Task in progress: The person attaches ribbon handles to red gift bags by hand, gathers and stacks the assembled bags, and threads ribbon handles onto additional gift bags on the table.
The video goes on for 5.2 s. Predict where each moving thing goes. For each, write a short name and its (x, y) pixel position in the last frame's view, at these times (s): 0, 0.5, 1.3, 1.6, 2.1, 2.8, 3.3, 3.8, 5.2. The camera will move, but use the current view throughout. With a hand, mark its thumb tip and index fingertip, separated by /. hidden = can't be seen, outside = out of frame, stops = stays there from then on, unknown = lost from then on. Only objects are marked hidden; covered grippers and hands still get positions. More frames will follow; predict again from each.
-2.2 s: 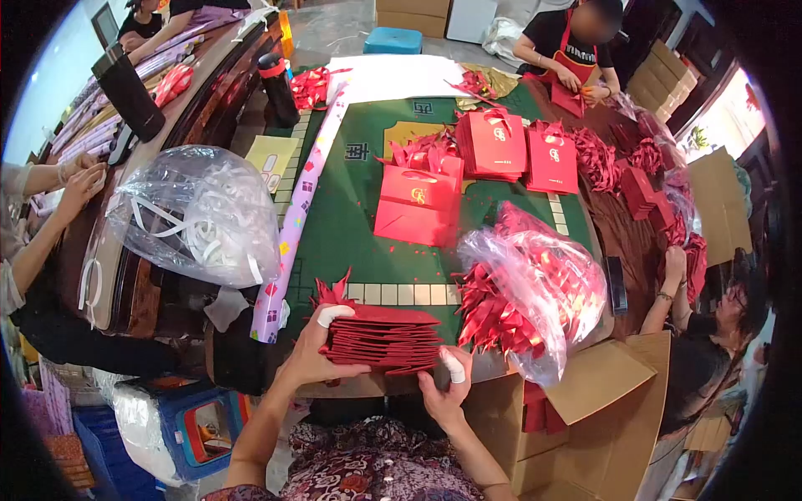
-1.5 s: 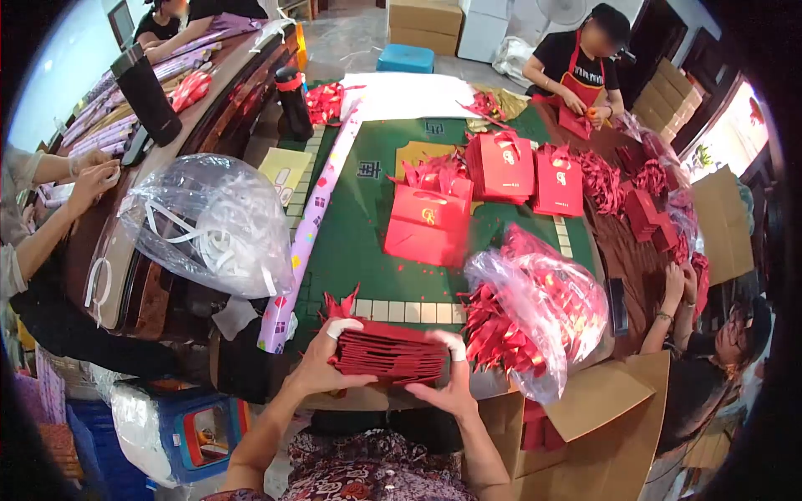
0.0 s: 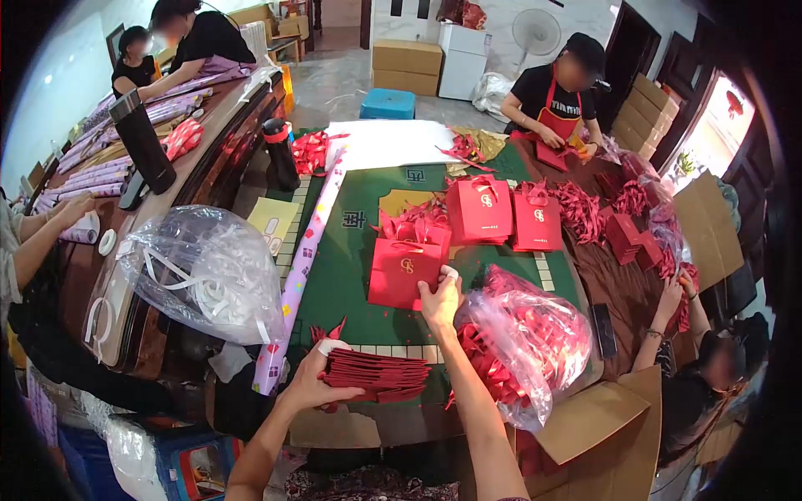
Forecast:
stack of red gift bags with ribbon handles: (376, 374) (376, 374) (376, 374) (376, 372) (372, 377) (360, 370) (378, 365) (378, 371) (362, 373)
small bunch of red gift bags with ribbon handles: (406, 273) (403, 273) (402, 274) (402, 273) (354, 333) hidden hidden hidden hidden
left hand: (360, 392)/(345, 351) (361, 391)/(345, 350) (360, 390)/(345, 351) (359, 390)/(345, 350) (361, 396)/(344, 354) (362, 394)/(330, 320) (363, 399)/(335, 320) (366, 416)/(332, 329) (359, 413)/(337, 336)
right hand: (420, 284)/(443, 267) (420, 283)/(439, 270) (413, 272)/(436, 260) (416, 270)/(428, 261) (392, 328)/(387, 311) (361, 349)/(363, 335) (440, 334)/(417, 323) (426, 344)/(404, 329) (363, 400)/(379, 345)

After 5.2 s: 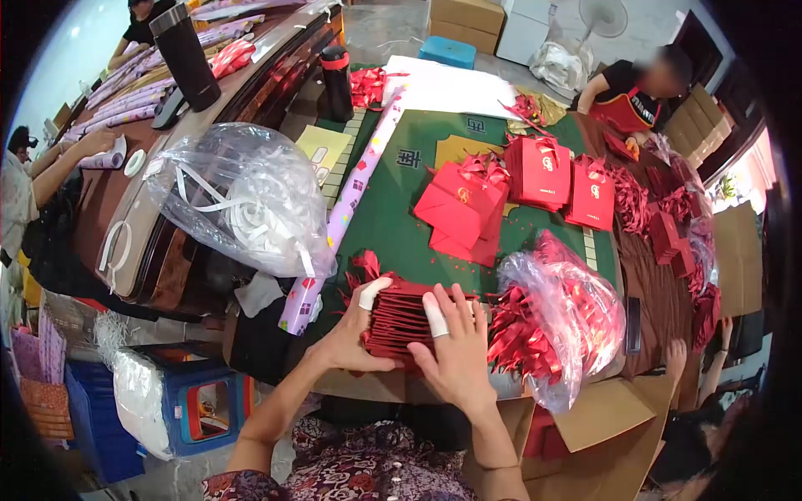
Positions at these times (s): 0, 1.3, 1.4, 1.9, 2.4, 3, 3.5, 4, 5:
stack of red gift bags with ribbon handles: (407, 322) (451, 295) (459, 295) (467, 298) (427, 299) (392, 343) (384, 352) (399, 354) (423, 353)
left hand: (394, 365)/(386, 277) (441, 241)/(439, 250) (438, 234)/(435, 249) (434, 261)/(416, 233) (393, 308)/(397, 288) (369, 334)/(377, 321) (342, 339)/(359, 320) (373, 342)/(381, 313) (406, 310)/(408, 305)
right hand: (405, 352)/(433, 294) (472, 284)/(473, 264) (483, 283)/(480, 267) (500, 282)/(492, 268) (435, 340)/(433, 322) (412, 390)/(424, 372) (439, 353)/(439, 329) (415, 326)/(441, 294) (455, 322)/(471, 310)

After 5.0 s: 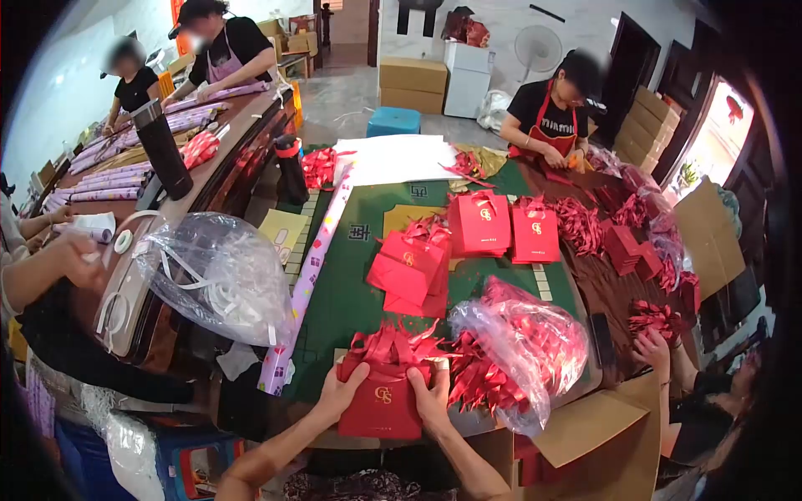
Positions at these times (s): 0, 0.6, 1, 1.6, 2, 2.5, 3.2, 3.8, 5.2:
stack of red gift bags with ribbon handles: (381, 397) (398, 373) (404, 347) (412, 278) (419, 170) (405, 187) (419, 195) stops
left hand: (363, 364)/(366, 360) (385, 360)/(380, 345) (390, 332)/(379, 312) (389, 262)/(386, 252) (400, 154)/(402, 155) (392, 177)/(386, 178) (407, 185)/(390, 192) (407, 258)/(391, 254) (443, 441)/(455, 430)
right hand: (408, 369)/(422, 357) (424, 340)/(438, 327) (431, 345)/(432, 338) (455, 334)/(453, 322) (421, 374)/(421, 361) (419, 379)/(419, 363) (419, 375)/(420, 361) (415, 378)/(414, 369) (564, 481)/(570, 476)

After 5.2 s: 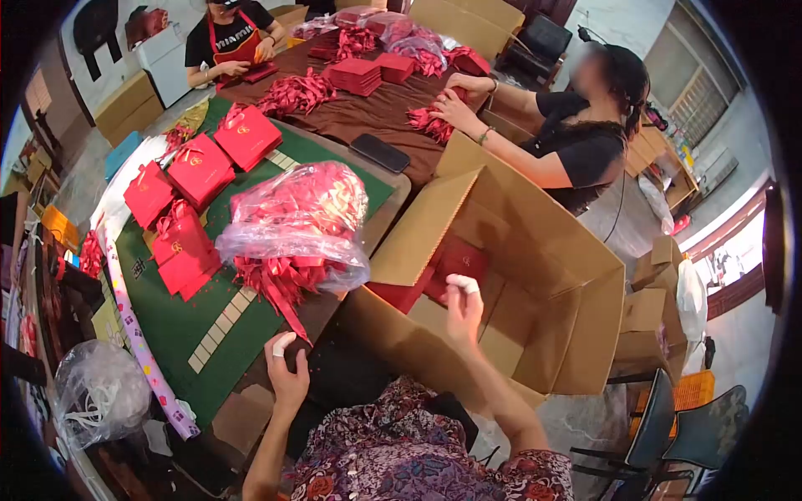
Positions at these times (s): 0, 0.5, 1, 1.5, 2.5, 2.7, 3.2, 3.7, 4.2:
stack of red gift bags without handles: (459, 266) (457, 268) (460, 266) (463, 268) (501, 275) (412, 304) (240, 347) (229, 353) (220, 365)
left hand: (300, 352)/(292, 336) (297, 348)/(290, 335) (296, 348)/(289, 335) (298, 347)/(289, 334) (285, 350)/(275, 337) (260, 352)/(248, 337) (221, 362)/(199, 336) (222, 368)/(196, 350) (229, 394)/(194, 369)
right hand: (450, 287)/(450, 279) (452, 283)/(445, 292) (464, 268)/(449, 277) (467, 270)/(457, 282) (517, 296)/(497, 280) (446, 325)/(443, 286) (250, 349)/(247, 322) (261, 321)/(255, 321) (246, 341)/(236, 320)

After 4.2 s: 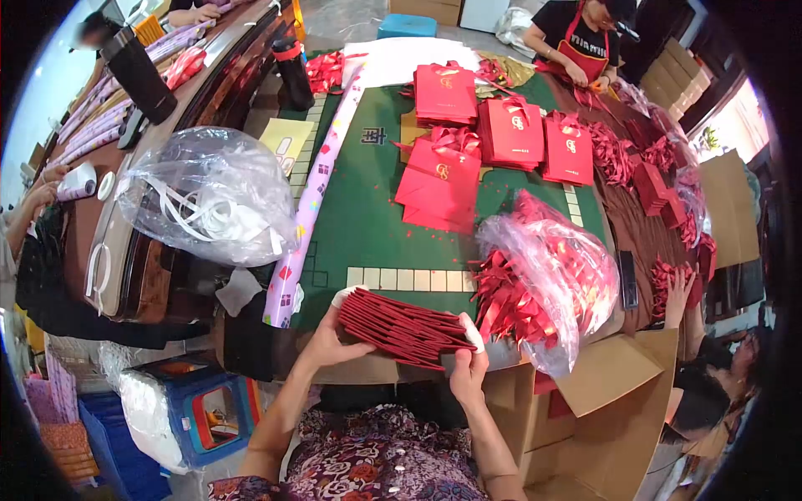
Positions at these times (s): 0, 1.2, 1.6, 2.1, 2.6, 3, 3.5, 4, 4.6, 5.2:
stack of red gift bags without handles: (403, 329) (400, 334) (406, 330) (410, 332) (362, 284) (347, 296) (339, 297) (326, 296) (340, 294) (340, 294)
single flat red gift bag: hidden hidden hidden hidden hidden hidden (335, 294) (390, 309) (443, 330) (441, 336)
left hand: (373, 349)/(360, 293) (375, 344)/(369, 311) (377, 343)/(367, 287) (391, 344)/(373, 285) (319, 310)/(321, 290) (320, 316)/(316, 302) (310, 315)/(311, 304) (321, 341)/(299, 317) (396, 350)/(397, 321) (450, 330)/(445, 291)
right hand: (461, 347)/(461, 313) (582, 338)/(569, 329) (468, 322)/(431, 315) (402, 373)/(434, 325) (364, 318)/(348, 291) (347, 344)/(335, 314) (357, 275)/(376, 246) (434, 272)/(440, 258) (489, 338)/(486, 325) (477, 386)/(483, 372)

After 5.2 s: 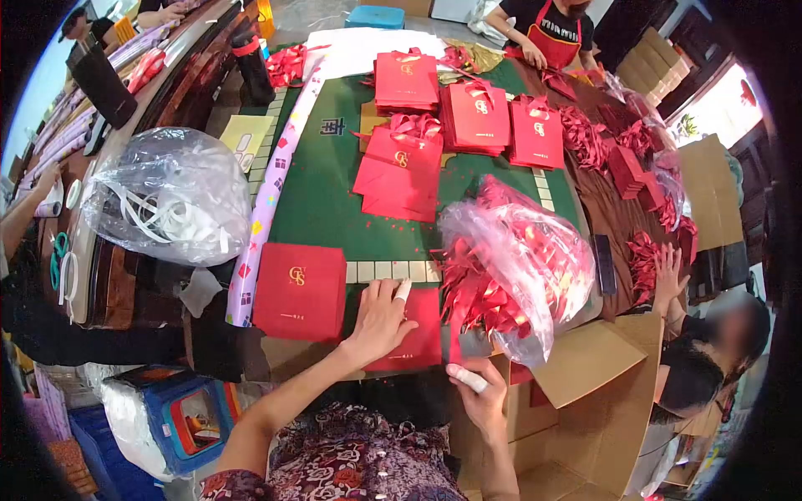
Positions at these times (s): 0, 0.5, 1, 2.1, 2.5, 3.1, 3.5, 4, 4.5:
single flat red gift bag: (405, 329) (402, 341) (398, 341) (399, 347) (391, 354) (401, 356) (391, 337) (379, 333) (379, 333)
red ribbon handle: (454, 341) (423, 318) (418, 316) (417, 316) (429, 339) (426, 315) (418, 305) (410, 328) (408, 302)
left hand: (415, 322)/(406, 283) (407, 328)/(406, 303) (399, 318)/(406, 307) (408, 324)/(408, 312) (420, 345)/(414, 336) (423, 350)/(414, 340) (410, 310)/(402, 300) (408, 348)/(410, 333) (402, 349)/(410, 344)
right hand: (446, 380)/(450, 366) (426, 321)/(430, 315) (421, 320)/(430, 321) (419, 322)/(429, 312) (424, 328)/(430, 323) (431, 282)/(433, 285) (439, 328)/(442, 309) (394, 294)/(395, 283) (395, 369)/(390, 355)

